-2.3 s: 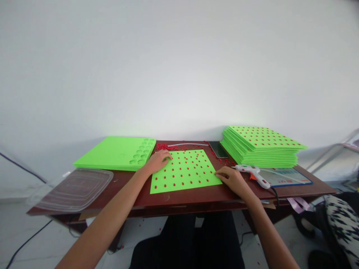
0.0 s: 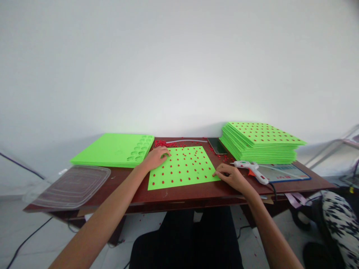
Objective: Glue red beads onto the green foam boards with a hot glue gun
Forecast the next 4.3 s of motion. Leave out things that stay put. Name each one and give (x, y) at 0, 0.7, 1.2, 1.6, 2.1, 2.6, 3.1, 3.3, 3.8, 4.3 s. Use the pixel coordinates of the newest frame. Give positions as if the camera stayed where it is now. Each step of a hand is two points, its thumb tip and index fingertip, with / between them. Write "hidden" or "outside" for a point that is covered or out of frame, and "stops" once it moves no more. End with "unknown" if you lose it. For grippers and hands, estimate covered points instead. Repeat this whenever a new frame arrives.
left hand: (166, 156)/(170, 157) (165, 156)/(170, 157) (165, 156)/(170, 157) (165, 156)/(170, 157) (167, 156)/(170, 156) (168, 156)/(171, 157) (166, 158)/(174, 158) (171, 162)/(182, 160) (181, 153)/(185, 149) (175, 153)/(178, 153)
right hand: (216, 173)/(216, 177) (217, 173)/(217, 177) (198, 172)/(199, 172) (218, 163)/(218, 164) (193, 158)/(190, 154) (202, 151)/(198, 148) (199, 155)/(196, 149) (197, 159)/(193, 154) (198, 159)/(194, 155) (199, 157)/(196, 156)

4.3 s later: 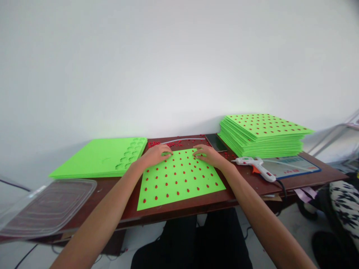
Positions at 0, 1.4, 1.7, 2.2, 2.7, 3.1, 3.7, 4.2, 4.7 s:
left hand: (170, 154)/(173, 154) (169, 153)/(173, 154) (160, 144)/(165, 145) (172, 167)/(169, 157) (171, 167)/(168, 157) (187, 170)/(183, 158) (187, 172)/(184, 161) (177, 169)/(177, 160) (174, 169)/(176, 160)
right hand: (197, 157)/(193, 156) (200, 153)/(200, 154) (206, 145)/(204, 146) (186, 161)/(192, 150) (190, 163)/(192, 151) (191, 165)/(194, 153) (191, 162)/(192, 151) (203, 159)/(196, 156) (202, 159)/(196, 157)

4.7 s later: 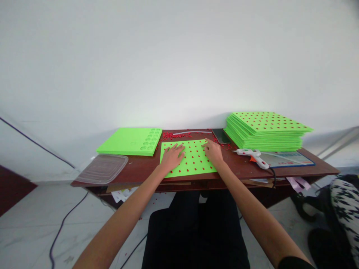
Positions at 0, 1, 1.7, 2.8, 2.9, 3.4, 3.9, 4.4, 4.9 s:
right hand: (207, 147)/(202, 147) (207, 149)/(202, 145) (206, 149)/(202, 145) (207, 149)/(203, 147) (207, 148)/(205, 145) (204, 147)/(201, 144) (201, 148)/(201, 143) (191, 146)/(194, 138) (191, 148)/(194, 140)

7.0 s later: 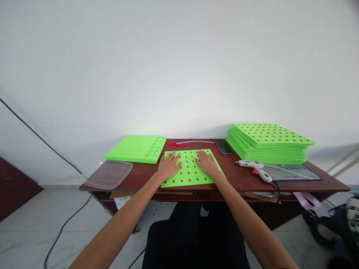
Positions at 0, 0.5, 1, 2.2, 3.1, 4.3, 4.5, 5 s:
green foam board with red beads: (192, 167) (192, 167) (192, 167) (191, 167) (202, 153) (268, 131) (266, 130) (271, 133)
left hand: (181, 163)/(180, 154) (182, 161)/(181, 153) (188, 170)/(187, 161) (192, 167)/(191, 159) (181, 154)/(173, 142) (248, 129)/(235, 127) (247, 128)/(234, 125) (197, 143)/(197, 145)
right hand: (196, 159)/(198, 152) (190, 162)/(193, 155) (191, 162)/(191, 154) (217, 166)/(218, 160) (226, 146)/(226, 137) unknown

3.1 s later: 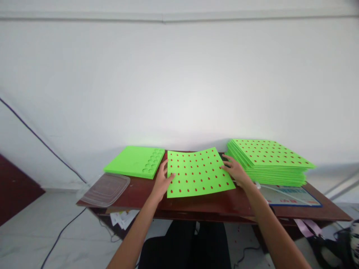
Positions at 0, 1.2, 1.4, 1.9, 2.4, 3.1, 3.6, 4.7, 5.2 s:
green foam board with red beads: (197, 173) (266, 151) (264, 150) (269, 153) stops
green foam sheet with flower cutouts: (136, 160) (136, 160) (136, 160) (136, 160) (136, 160) (136, 160) (136, 160) (135, 159) (127, 162)
left hand: (176, 174)/(169, 160) (246, 147)/(233, 144) (244, 147)/(232, 141) (193, 161)/(194, 163) (180, 171)/(181, 172) (143, 167)/(144, 166) (141, 166)/(142, 163) (131, 173)/(133, 171) (125, 171)/(126, 173)

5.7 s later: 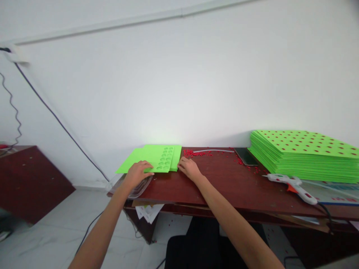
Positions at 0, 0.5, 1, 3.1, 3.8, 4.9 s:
plain green foam sheet: (159, 156) (159, 156) (162, 155) (214, 175) (221, 182) (220, 174)
left hand: (154, 172)/(154, 169) (162, 175)/(165, 165) (164, 166)/(173, 158) (206, 199)/(211, 186) (208, 185)/(211, 182) (206, 164)/(212, 166)

